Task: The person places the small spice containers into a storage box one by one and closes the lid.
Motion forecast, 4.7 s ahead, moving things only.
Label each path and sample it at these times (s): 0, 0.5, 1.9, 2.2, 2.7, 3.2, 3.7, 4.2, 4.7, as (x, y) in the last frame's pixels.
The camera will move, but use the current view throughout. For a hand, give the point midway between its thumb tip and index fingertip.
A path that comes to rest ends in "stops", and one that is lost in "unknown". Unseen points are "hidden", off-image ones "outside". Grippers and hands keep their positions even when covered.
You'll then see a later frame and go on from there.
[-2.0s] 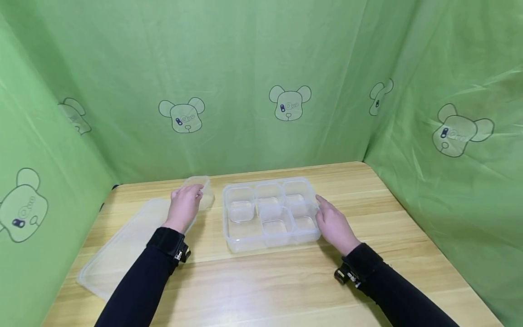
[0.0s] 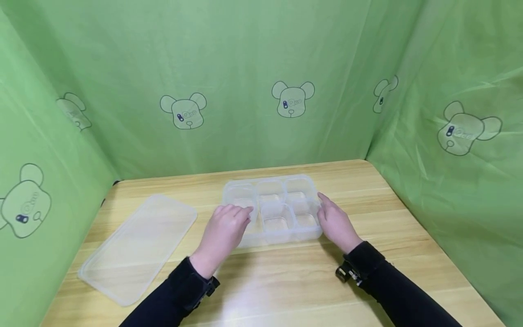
small clear spice container: (240, 203) (242, 213) (244, 223) stops
left hand: (264, 213) (268, 219) (272, 225) (273, 226) (271, 226) (256, 223) (204, 215) (164, 217) (138, 225)

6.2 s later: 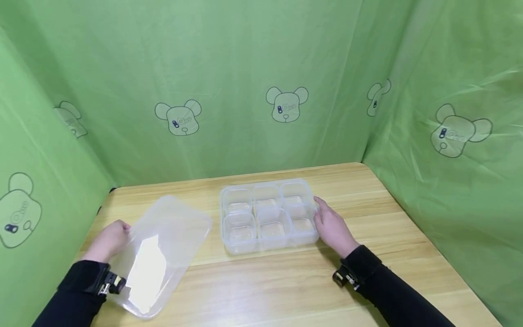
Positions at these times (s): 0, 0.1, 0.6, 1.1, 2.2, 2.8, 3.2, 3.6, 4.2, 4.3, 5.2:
translucent plastic lid: hidden (162, 252) (166, 246) (151, 237) (184, 188) (227, 184) (237, 191) (243, 198) (257, 203) stops

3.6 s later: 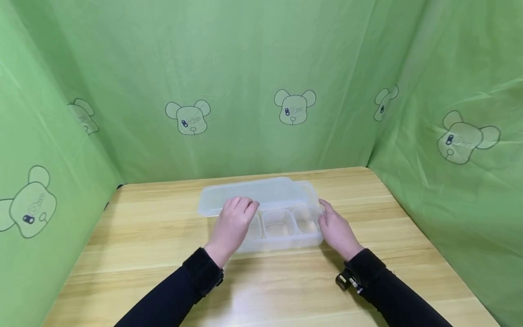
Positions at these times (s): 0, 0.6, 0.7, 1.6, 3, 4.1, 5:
translucent plastic lid: (252, 196) (265, 203) (265, 205) (266, 207) (268, 208) (267, 207) (272, 202)
left hand: (266, 206) (279, 224) (280, 227) (280, 230) (235, 207) (230, 208) (237, 206)

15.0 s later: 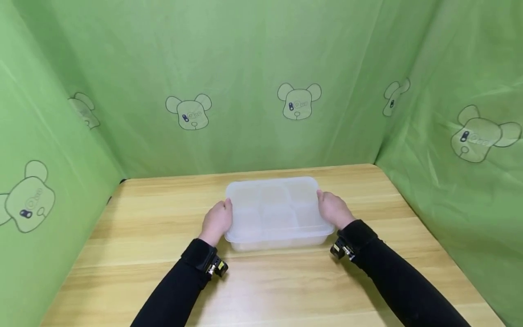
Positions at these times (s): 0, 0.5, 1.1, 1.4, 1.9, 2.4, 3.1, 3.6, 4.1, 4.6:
left hand: (242, 203) (240, 207) (245, 227) (247, 230) (242, 225) (239, 212) (244, 192) (248, 185) (249, 186) (249, 192)
right hand: (332, 192) (331, 194) (323, 179) (322, 180) (328, 190) (339, 206) (340, 228) (332, 241) (328, 245) (313, 207)

